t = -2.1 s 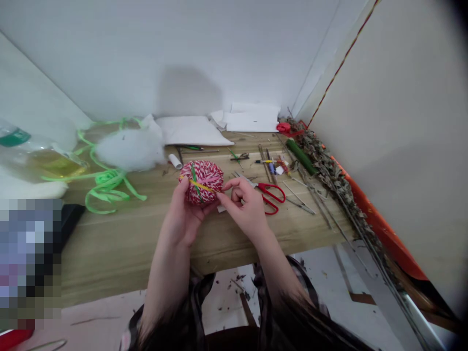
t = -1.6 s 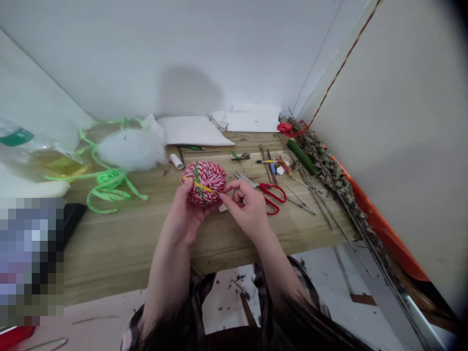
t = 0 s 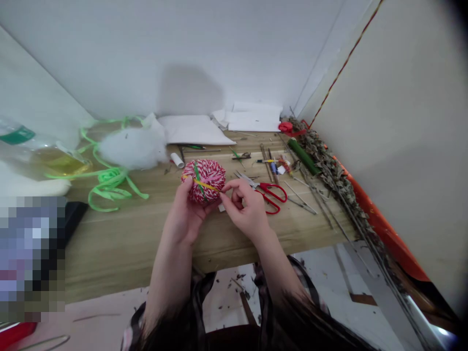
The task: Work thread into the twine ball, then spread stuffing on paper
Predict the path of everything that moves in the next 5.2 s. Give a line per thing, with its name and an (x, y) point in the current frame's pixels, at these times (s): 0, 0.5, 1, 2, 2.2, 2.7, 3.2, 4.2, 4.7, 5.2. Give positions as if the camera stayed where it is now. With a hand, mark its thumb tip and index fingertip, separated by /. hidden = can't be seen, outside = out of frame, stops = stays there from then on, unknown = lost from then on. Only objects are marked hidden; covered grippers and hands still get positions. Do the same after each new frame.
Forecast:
red and white twine ball: (204, 181) (203, 181) (203, 181) (209, 187) (211, 188) (207, 188) (208, 187) (208, 188) (205, 186) (204, 186)
yellow and green thread: (208, 186) (209, 186) (206, 186) (210, 192) (217, 193) (210, 191) (215, 190) (216, 191) (211, 188) (209, 187)
left hand: (193, 176)/(209, 172) (192, 175)/(207, 170) (191, 174)/(206, 169) (198, 178)/(207, 174) (214, 183)/(210, 177) (196, 178)/(209, 176) (210, 181)/(214, 179) (213, 183)/(208, 179) (204, 178)/(208, 177) (198, 176)/(206, 175)

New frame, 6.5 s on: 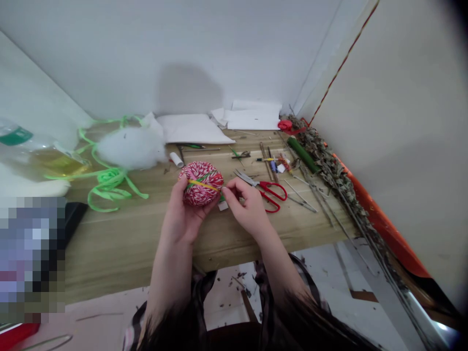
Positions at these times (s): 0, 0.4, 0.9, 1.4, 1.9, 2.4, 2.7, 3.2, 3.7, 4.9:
red and white twine ball: (202, 183) (202, 183) (202, 185) (205, 186) (208, 189) (211, 188) (209, 189) (210, 189) (211, 189) (202, 186)
yellow and green thread: (206, 185) (206, 185) (203, 186) (207, 187) (210, 191) (216, 189) (215, 189) (216, 189) (216, 189) (206, 183)
left hand: (189, 173)/(202, 170) (189, 173)/(202, 171) (186, 173)/(203, 170) (191, 176)/(207, 172) (196, 175)/(209, 175) (213, 182)/(212, 178) (211, 181)/(210, 179) (213, 182)/(213, 179) (211, 181)/(214, 179) (188, 174)/(205, 171)

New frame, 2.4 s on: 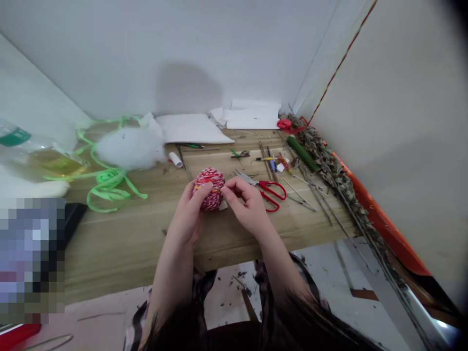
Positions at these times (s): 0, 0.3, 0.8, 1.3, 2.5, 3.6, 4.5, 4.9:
red and white twine ball: (210, 188) (208, 188) (210, 189) (210, 189) (201, 186) (204, 186) (205, 180) (205, 181)
yellow and green thread: (215, 188) (214, 188) (216, 189) (215, 189) (205, 183) (212, 188) stops
left hand: (212, 182)/(211, 178) (211, 181)/(209, 178) (212, 181)/(212, 179) (210, 181)/(213, 179) (187, 173)/(204, 171) (209, 180)/(210, 178) (219, 192)/(197, 168) (211, 182)/(199, 171)

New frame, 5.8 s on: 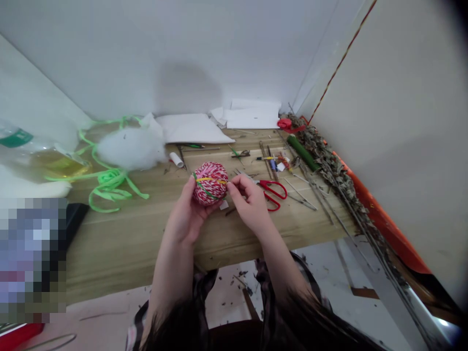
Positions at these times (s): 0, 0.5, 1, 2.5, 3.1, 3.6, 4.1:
left hand: (195, 175)/(211, 174) (213, 182)/(199, 176) (202, 179)/(207, 179) (191, 171)/(207, 169) (188, 173)/(210, 172) (200, 176)/(206, 175) (191, 173)/(204, 171)
right hand: (228, 184)/(229, 193) (225, 187)/(226, 195) (226, 186)/(228, 194) (222, 190)/(224, 197) (220, 193)/(222, 200) stops

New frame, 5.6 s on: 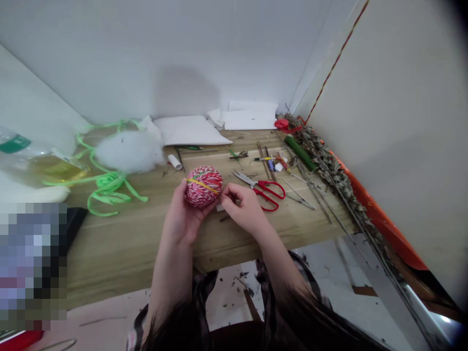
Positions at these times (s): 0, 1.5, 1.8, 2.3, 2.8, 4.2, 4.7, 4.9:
left hand: (189, 178)/(203, 175) (207, 179)/(209, 177) (199, 176)/(208, 175) (185, 174)/(204, 172) (179, 176)/(205, 174) (220, 194)/(195, 173) (216, 190)/(197, 176) (210, 183)/(198, 176)
right hand: (224, 200)/(225, 205) (223, 199)/(225, 204) (223, 199)/(225, 205) (223, 200)/(224, 205) (218, 194)/(220, 195) stops

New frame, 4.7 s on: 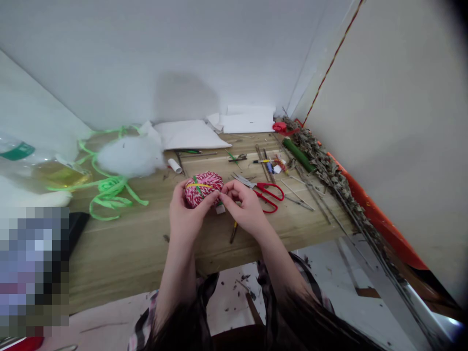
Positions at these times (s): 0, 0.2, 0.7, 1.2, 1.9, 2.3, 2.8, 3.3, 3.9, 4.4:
left hand: (215, 193)/(197, 179) (210, 186)/(198, 180) (203, 183)/(195, 180) (209, 186)/(204, 180) (201, 181)/(204, 180) (213, 186)/(207, 183) (215, 188)/(203, 186) (214, 191)/(202, 179) (218, 198)/(204, 180) (223, 198)/(206, 179)

